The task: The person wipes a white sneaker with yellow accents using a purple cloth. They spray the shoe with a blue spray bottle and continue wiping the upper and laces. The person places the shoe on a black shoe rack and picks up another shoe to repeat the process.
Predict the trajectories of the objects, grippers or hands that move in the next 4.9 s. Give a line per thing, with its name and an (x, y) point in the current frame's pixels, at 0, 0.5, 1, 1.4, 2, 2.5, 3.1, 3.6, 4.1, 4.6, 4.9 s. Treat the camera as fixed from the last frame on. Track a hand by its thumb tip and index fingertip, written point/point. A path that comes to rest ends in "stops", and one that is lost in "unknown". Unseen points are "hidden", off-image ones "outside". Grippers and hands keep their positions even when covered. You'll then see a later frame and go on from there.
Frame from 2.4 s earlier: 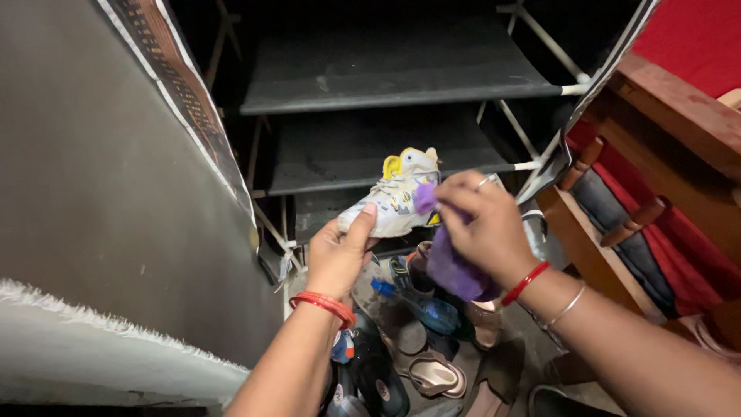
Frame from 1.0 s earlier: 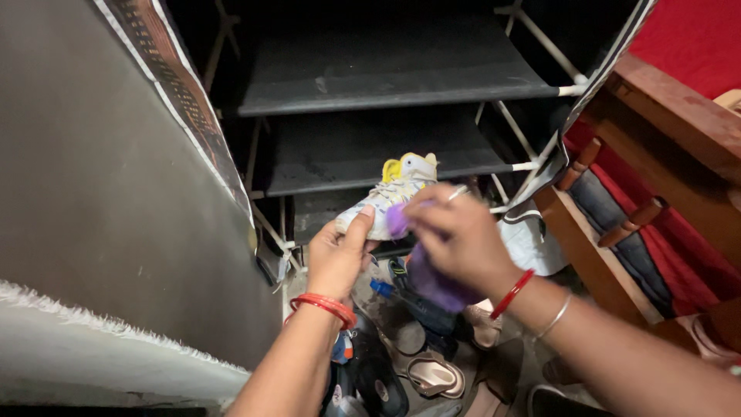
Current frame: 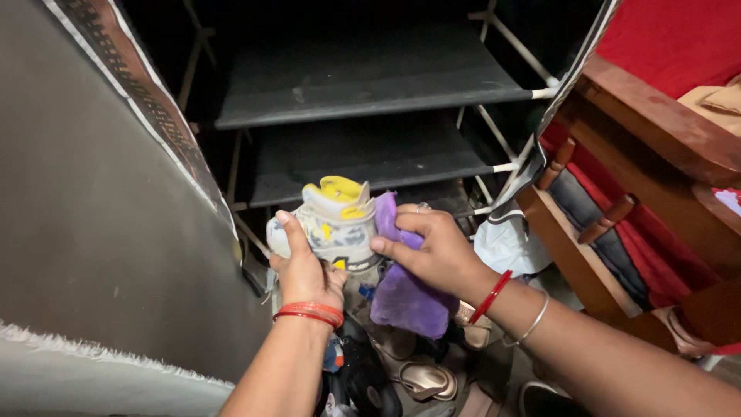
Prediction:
white sneaker with yellow accents: (330, 229) (343, 228) (348, 232) (344, 227) (339, 223) (345, 226) (344, 230) (344, 223) (347, 220) (335, 221) (347, 214)
purple cloth: (408, 284) (406, 274) (395, 298) (403, 292) (396, 297) (406, 285) (405, 291) (415, 278) (426, 270) (409, 291) (430, 283)
left hand: (281, 213)/(291, 226) (295, 194)/(340, 193) (297, 196)/(347, 188) (358, 216)/(362, 205) (343, 208)/(348, 201) (345, 210)/(345, 198) (348, 211)/(353, 205) (331, 203)/(343, 195) (323, 201)/(339, 197) (307, 197)/(339, 202) (307, 195)/(351, 188)
right hand: (380, 247)/(402, 243) (383, 239)/(378, 215) (379, 245)/(379, 238) (388, 241)/(374, 215) (389, 244)/(368, 215) (397, 232)/(380, 202) (395, 239)/(383, 211) (407, 224)/(391, 194) (420, 216)/(410, 191) (411, 251)/(385, 219) (420, 231)/(410, 213)

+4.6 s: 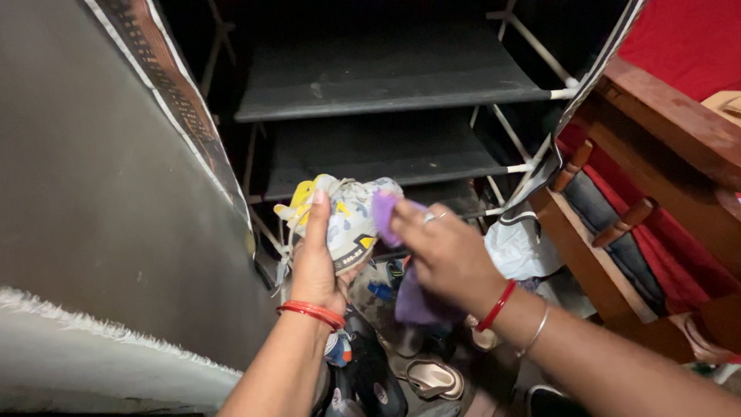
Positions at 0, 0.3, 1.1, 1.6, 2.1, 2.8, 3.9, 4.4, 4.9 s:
white sneaker with yellow accents: (345, 218) (357, 211) (354, 218) (343, 208) (360, 221) (361, 221) (374, 225) (391, 218) (410, 228)
purple cloth: (417, 290) (437, 282) (423, 273) (393, 303) (424, 273) (426, 273) (438, 268) (440, 272) (465, 249)
left hand: (318, 193)/(349, 199) (318, 191)/(361, 186) (341, 194)/(359, 197) (326, 195)/(345, 201) (352, 201)/(362, 196) (353, 201)/(362, 196) (366, 209)/(370, 197) (374, 221)/(384, 209) (363, 211)/(403, 236)
right hand: (420, 249)/(394, 217) (428, 230)/(419, 211) (426, 229)/(395, 198) (393, 262)/(356, 227) (418, 219)/(398, 193) (424, 221)/(405, 192) (431, 212)/(415, 190) (436, 194)/(422, 186) (449, 208)/(436, 172)

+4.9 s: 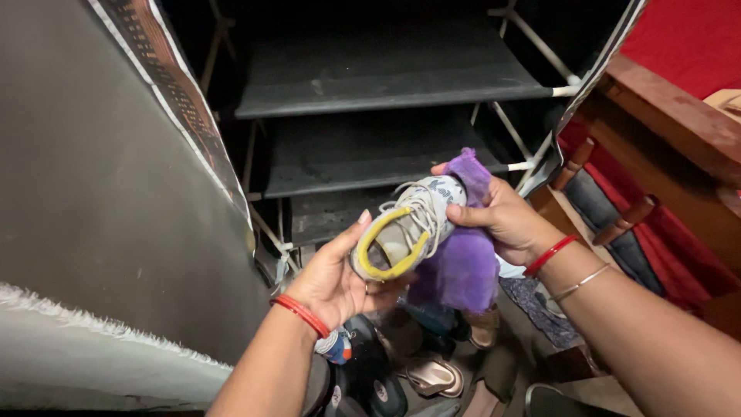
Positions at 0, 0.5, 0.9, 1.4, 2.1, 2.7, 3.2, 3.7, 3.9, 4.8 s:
white sneaker with yellow accents: (408, 228) (390, 268) (410, 254) (402, 252) (403, 248) (401, 246) (397, 254) (389, 254) (395, 246) (400, 245)
purple cloth: (463, 249) (395, 238) (462, 259) (446, 240) (458, 241) (453, 246) (402, 221) (389, 231) (420, 231) (432, 222)
left hand: (360, 212)/(401, 237) (374, 244)/(383, 237) (388, 245)/(397, 237) (373, 234)/(389, 231) (372, 233)/(388, 229) (372, 234)/(377, 212) (368, 233)/(377, 223) (361, 231)/(372, 222) (361, 228)/(375, 221) (369, 227)/(380, 221)
right hand: (446, 208)/(434, 172) (411, 241)/(392, 210) (450, 204)/(438, 188) (448, 212)/(420, 194) (457, 210)/(431, 190) (449, 211)/(424, 191) (434, 228)/(398, 211) (424, 242)/(389, 226) (440, 220)/(408, 203) (440, 231)/(418, 203)

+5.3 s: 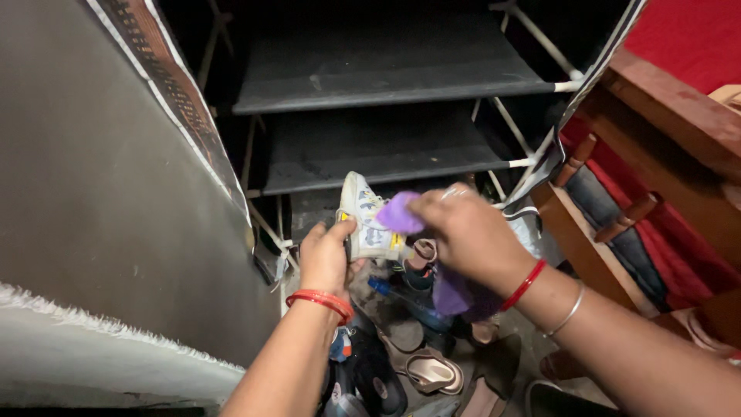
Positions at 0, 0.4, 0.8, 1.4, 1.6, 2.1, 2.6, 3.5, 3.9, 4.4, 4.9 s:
white sneaker with yellow accents: (368, 222) (367, 226) (365, 212) (364, 216) (369, 215) (367, 213) (370, 214) (369, 201) (370, 208) (362, 208) (370, 193)
purple cloth: (446, 272) (373, 217) (437, 266) (409, 232) (414, 213) (416, 220) (423, 238) (375, 218) (423, 236) (406, 261) (379, 240)
left hand: (349, 221)/(332, 219) (361, 220)/(375, 217) (339, 214)/(363, 217) (351, 211)/(377, 217) (344, 210)/(374, 222) (338, 211)/(368, 222) (348, 213)/(375, 220) (351, 215)/(376, 217) (349, 211)/(372, 215) (344, 208)/(370, 210) (346, 204)/(374, 205)
right hand: (434, 228)/(407, 201) (391, 255)/(375, 224) (431, 215)/(426, 201) (426, 228)/(392, 194) (433, 210)/(405, 179) (432, 219)/(403, 185) (442, 224)/(410, 188) (414, 260)/(377, 224) (442, 222)/(412, 187) (418, 224)/(402, 194) (402, 259)/(371, 227)

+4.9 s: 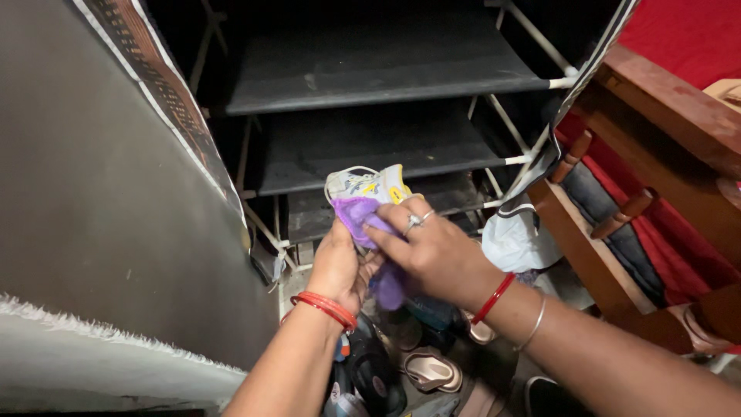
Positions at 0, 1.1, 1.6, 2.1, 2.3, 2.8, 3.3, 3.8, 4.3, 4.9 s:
white sneaker with yellow accents: (368, 195) (358, 209) (351, 207) (361, 199) (353, 195) (374, 158) (356, 80) outside outside outside
purple cloth: (376, 241) (399, 204) (417, 253) (417, 232) (420, 208) (432, 248) (439, 198) (428, 124) (378, 104) (357, 123)
left hand: (344, 205)/(372, 207) (345, 210)/(371, 212) (318, 214)/(362, 210) (323, 206)/(368, 202) (318, 208)/(358, 199) (347, 192)/(339, 169) (403, 142)/(327, 72) (370, 57)/outside (309, 4)/outside outside
right hand: (400, 260)/(368, 229) (408, 246)/(395, 196) (436, 230)/(410, 200) (434, 183)/(424, 148) (424, 191)/(430, 141) (382, 197)/(398, 159) (391, 129)/(364, 50) (332, 3)/outside outside outside

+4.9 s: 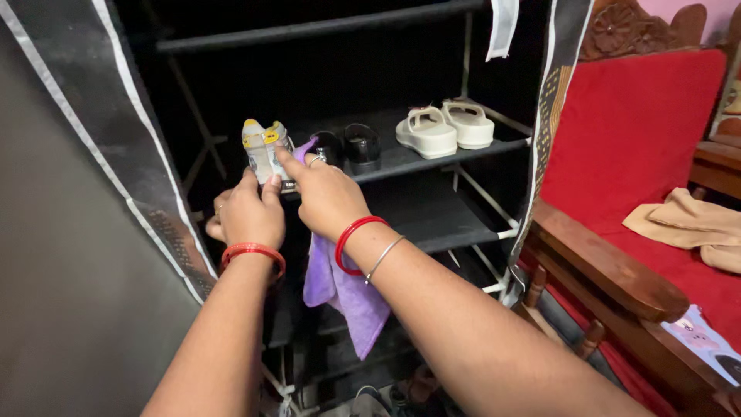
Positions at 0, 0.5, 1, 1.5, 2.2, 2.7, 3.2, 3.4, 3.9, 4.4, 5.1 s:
white sneaker with yellow accents: (267, 153) (271, 150) (276, 148) (283, 144) hidden hidden hidden hidden hidden hidden hidden
purple cloth: (345, 284) (348, 298) (350, 303) (360, 314) outside outside outside outside outside outside hidden
left hand: (276, 182)/(255, 169) (276, 178)/(252, 168) (281, 179)/(254, 163) (336, 249)/(298, 205) outside/(396, 400) outside outside outside outside outside outside
right hand: (310, 198)/(273, 143) (296, 194)/(285, 166) (303, 203)/(294, 172) (339, 253)/(323, 213) outside outside outside outside outside outside outside

